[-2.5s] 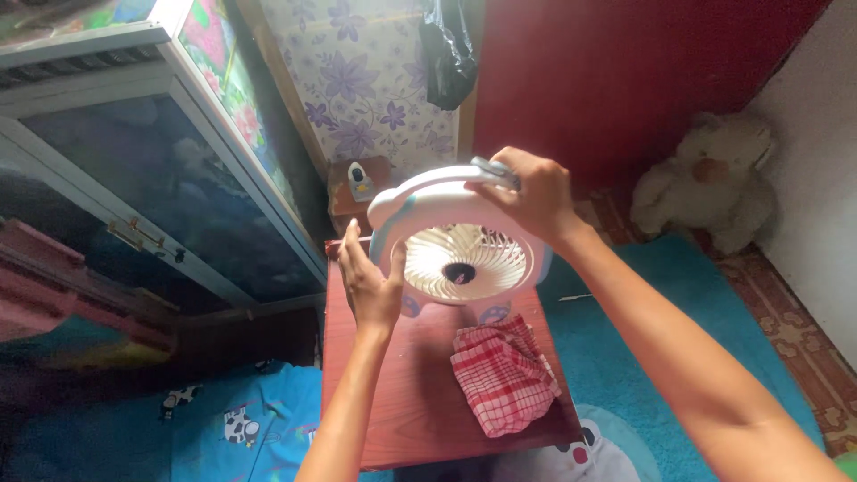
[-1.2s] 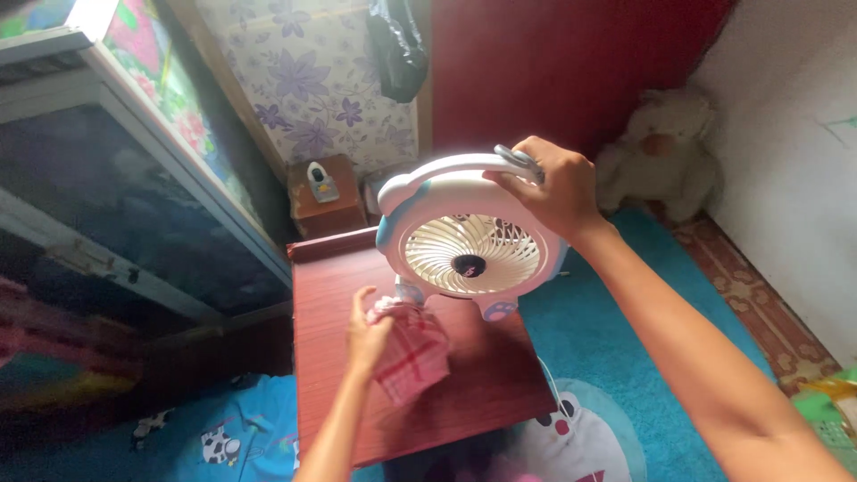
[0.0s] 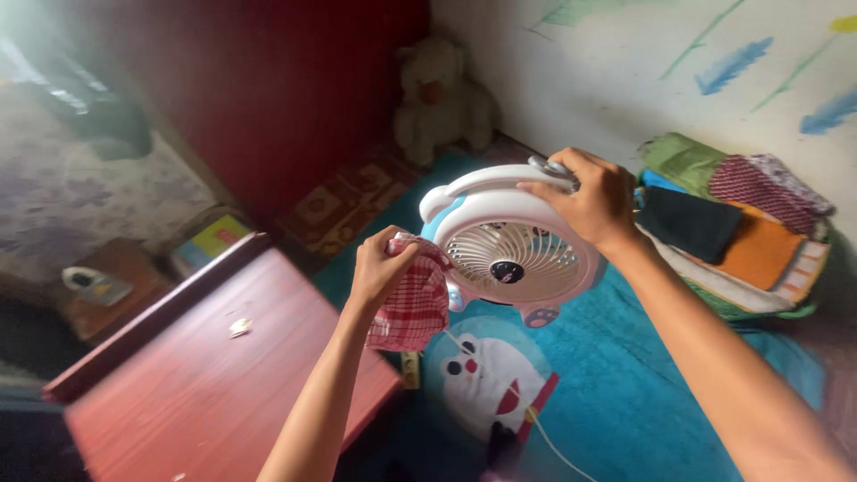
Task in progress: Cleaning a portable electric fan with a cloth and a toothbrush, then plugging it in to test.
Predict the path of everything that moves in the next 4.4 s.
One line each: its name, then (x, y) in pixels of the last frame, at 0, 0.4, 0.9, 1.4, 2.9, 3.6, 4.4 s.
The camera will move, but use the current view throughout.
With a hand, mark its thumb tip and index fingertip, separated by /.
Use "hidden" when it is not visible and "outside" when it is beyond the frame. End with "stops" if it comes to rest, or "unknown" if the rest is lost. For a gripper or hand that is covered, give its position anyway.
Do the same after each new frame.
white and blue portable fan: (514, 249) (568, 250) (577, 238) (566, 237) (530, 301) (548, 300) (540, 305)
red and white checked cloth: (410, 297) (475, 269) (492, 248) (490, 240) (484, 321) (482, 339) (490, 337)
grey fan cord with plug: (550, 169) (632, 167) (625, 141) (596, 152) (529, 265) (585, 301) (565, 330)
left hand: (415, 244)/(409, 241) (486, 223)/(463, 198) (515, 225)/(506, 180) (508, 222)/(499, 191) (492, 297)/(480, 277) (490, 319)/(484, 306) (501, 316)/(488, 294)
right hand: (522, 186)/(554, 173) (587, 190)/(617, 180) (595, 177)/(620, 165) (577, 185)/(598, 171) (523, 271)/(536, 260) (603, 285)/(605, 289) (587, 313)/(588, 309)

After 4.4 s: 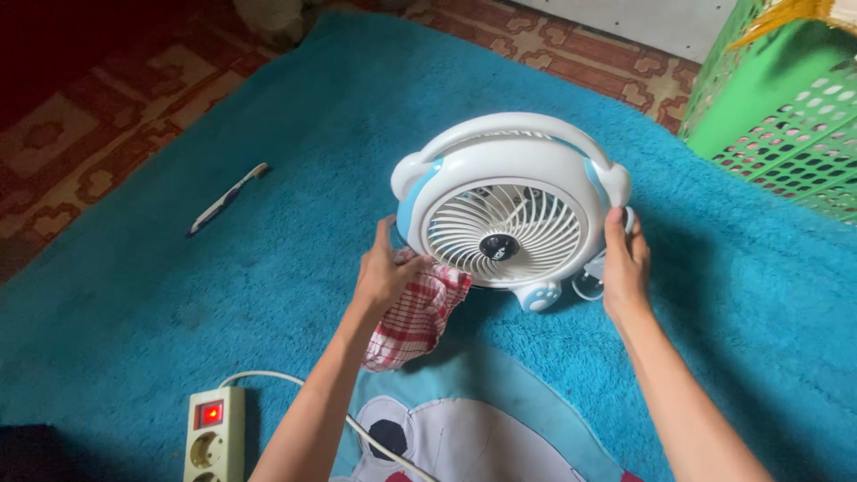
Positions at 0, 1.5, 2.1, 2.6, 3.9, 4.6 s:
white and blue portable fan: (506, 217) (551, 234) stops
red and white checked cloth: (415, 311) (444, 316) (436, 300) (428, 301) (324, 262) (350, 280)
grey fan cord with plug: (595, 268) (573, 348) stops
left hand: (431, 258)/(398, 217) (468, 223)/(449, 209) (443, 347)/(396, 295) (417, 319)/(416, 304) (253, 265)/(216, 244) (249, 258)/(226, 234)
right hand: (616, 214)/(610, 206) (648, 245)/(660, 221) (567, 320)/(601, 290) (488, 310)/(482, 306) (342, 248)/(340, 244) (366, 262)/(379, 269)

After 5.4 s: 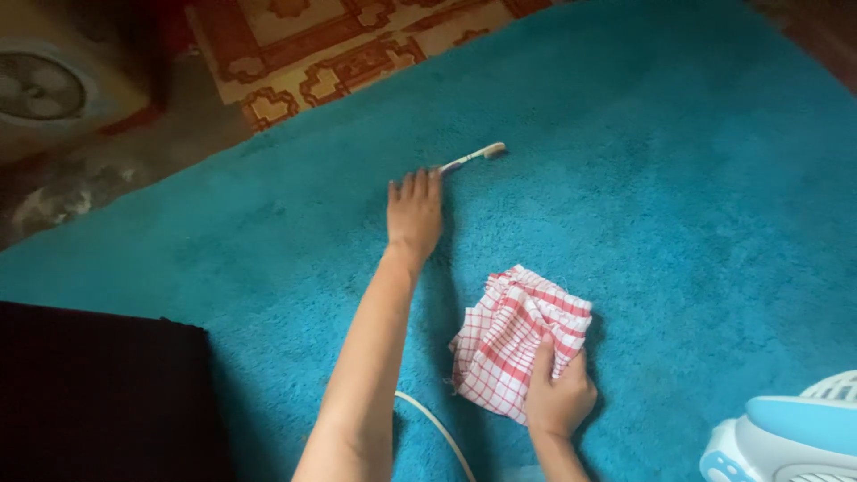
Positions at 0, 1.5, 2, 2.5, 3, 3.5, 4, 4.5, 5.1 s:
white and blue portable fan: (797, 442) (797, 442) outside outside outside outside outside outside outside
red and white checked cloth: (516, 341) (602, 395) (705, 401) (738, 405) (725, 399) (780, 411) (718, 392) (451, 288) (276, 297)
white and blue toothbrush: (455, 163) (602, 343) (755, 341) (825, 348) (799, 347) outside (773, 369) (408, 284) (184, 325)
left hand: (431, 199)/(432, 166) (598, 396)/(616, 370) (733, 398)/(756, 378) (790, 413)/(815, 368) (783, 408)/(796, 359) (844, 419)/outside (762, 415)/(754, 377) (438, 299)/(433, 293) (235, 324)/(229, 315)
right hand: (546, 339)/(556, 339) outside outside outside outside outside outside outside/(797, 481) (377, 396)/(388, 368)

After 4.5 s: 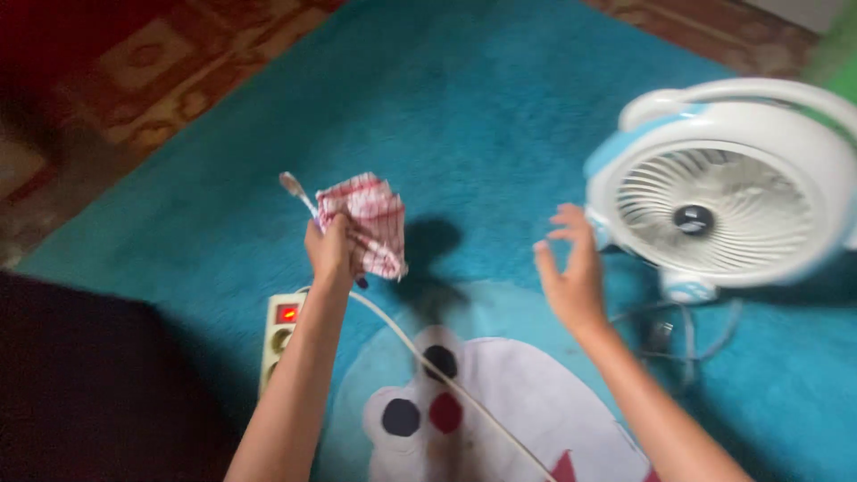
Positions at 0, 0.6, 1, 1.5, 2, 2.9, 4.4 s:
red and white checked cloth: (366, 225) (225, 284) (239, 312) (222, 304) stops
white and blue toothbrush: (313, 212) (141, 306) (151, 313) (122, 317) hidden hidden hidden
cream power strip with red switch: (279, 348) (279, 348) (240, 417) (253, 398) (348, 292) (738, 349) (804, 335)
left hand: (341, 217)/(338, 216) (186, 294)/(179, 291) (196, 323)/(174, 321) (256, 316)/(250, 327) (368, 302)/(358, 297) (711, 332)/(699, 333) (584, 300)/(560, 265)
right hand: (540, 246)/(563, 214) (305, 283)/(309, 264) (261, 356)/(251, 321) (285, 349)/(303, 291) (375, 248)/(406, 223) (736, 330)/(748, 318) (820, 316)/(792, 321)

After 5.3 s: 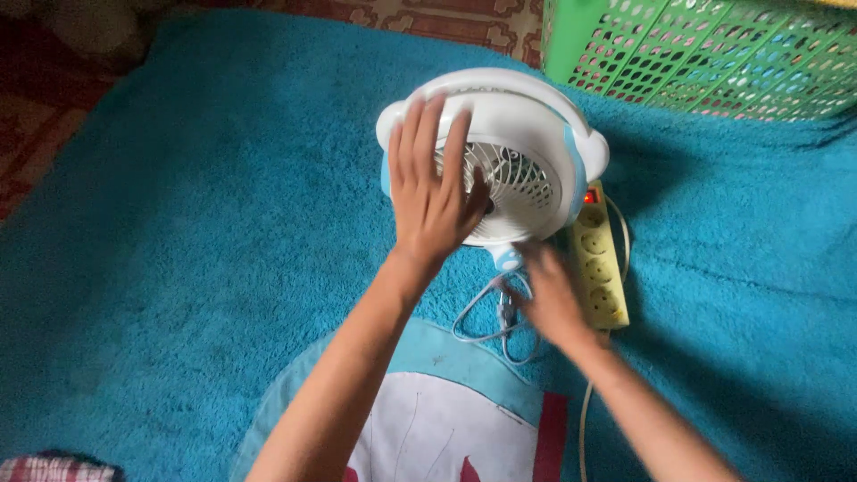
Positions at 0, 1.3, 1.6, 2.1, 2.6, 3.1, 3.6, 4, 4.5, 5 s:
white and blue portable fan: (490, 169) (473, 159) (475, 156) (481, 159) (471, 160) (437, 150) (445, 149) (453, 156) stops
grey fan cord with plug: (501, 311) hidden (713, 300) (687, 266) (594, 238) (567, 224) (598, 245) (641, 276) (654, 199) (575, 242)
left hand: (477, 170)/(461, 110) (493, 84)/(445, 69) (495, 81)/(445, 40) (453, 103)/(388, 59) (408, 137)/(374, 134) (365, 142)/(335, 136) (381, 156)/(342, 144) (628, 334)/(602, 224) (521, 218)/(526, 237) (520, 248)/(516, 230)

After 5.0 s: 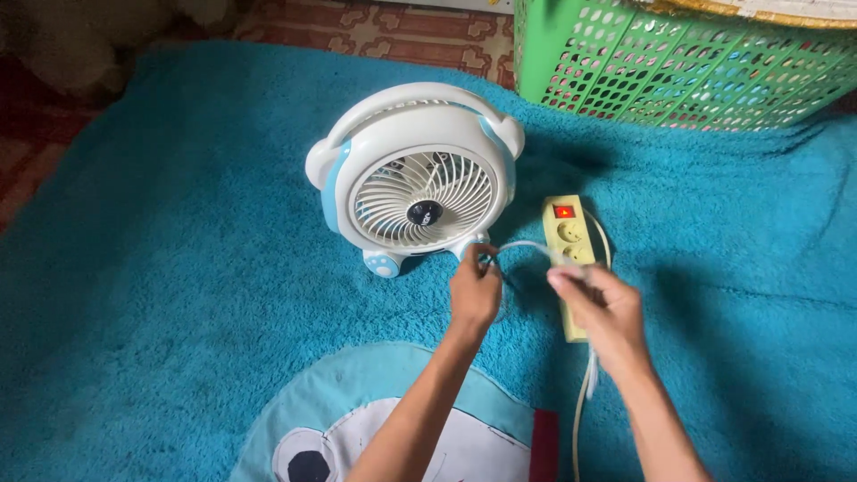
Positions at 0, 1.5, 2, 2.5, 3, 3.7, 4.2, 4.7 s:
grey fan cord with plug: (549, 257) (503, 252) (507, 261) (551, 307) (569, 266) (535, 261) (524, 245) (527, 254)
left hand: (492, 266)/(488, 248) (495, 261)/(495, 267) (505, 269)/(509, 266) (493, 287)/(506, 258) (494, 298)/(513, 279) (532, 283)/(513, 286) (518, 258)/(511, 262) (527, 294)/(518, 250)
right hand: (552, 287)/(549, 285) (508, 307)/(506, 279) (503, 345)/(498, 312) (569, 310)/(558, 281) (666, 241)/(661, 237) (584, 210)/(582, 214) (533, 252)/(545, 230) (597, 267)/(604, 256)

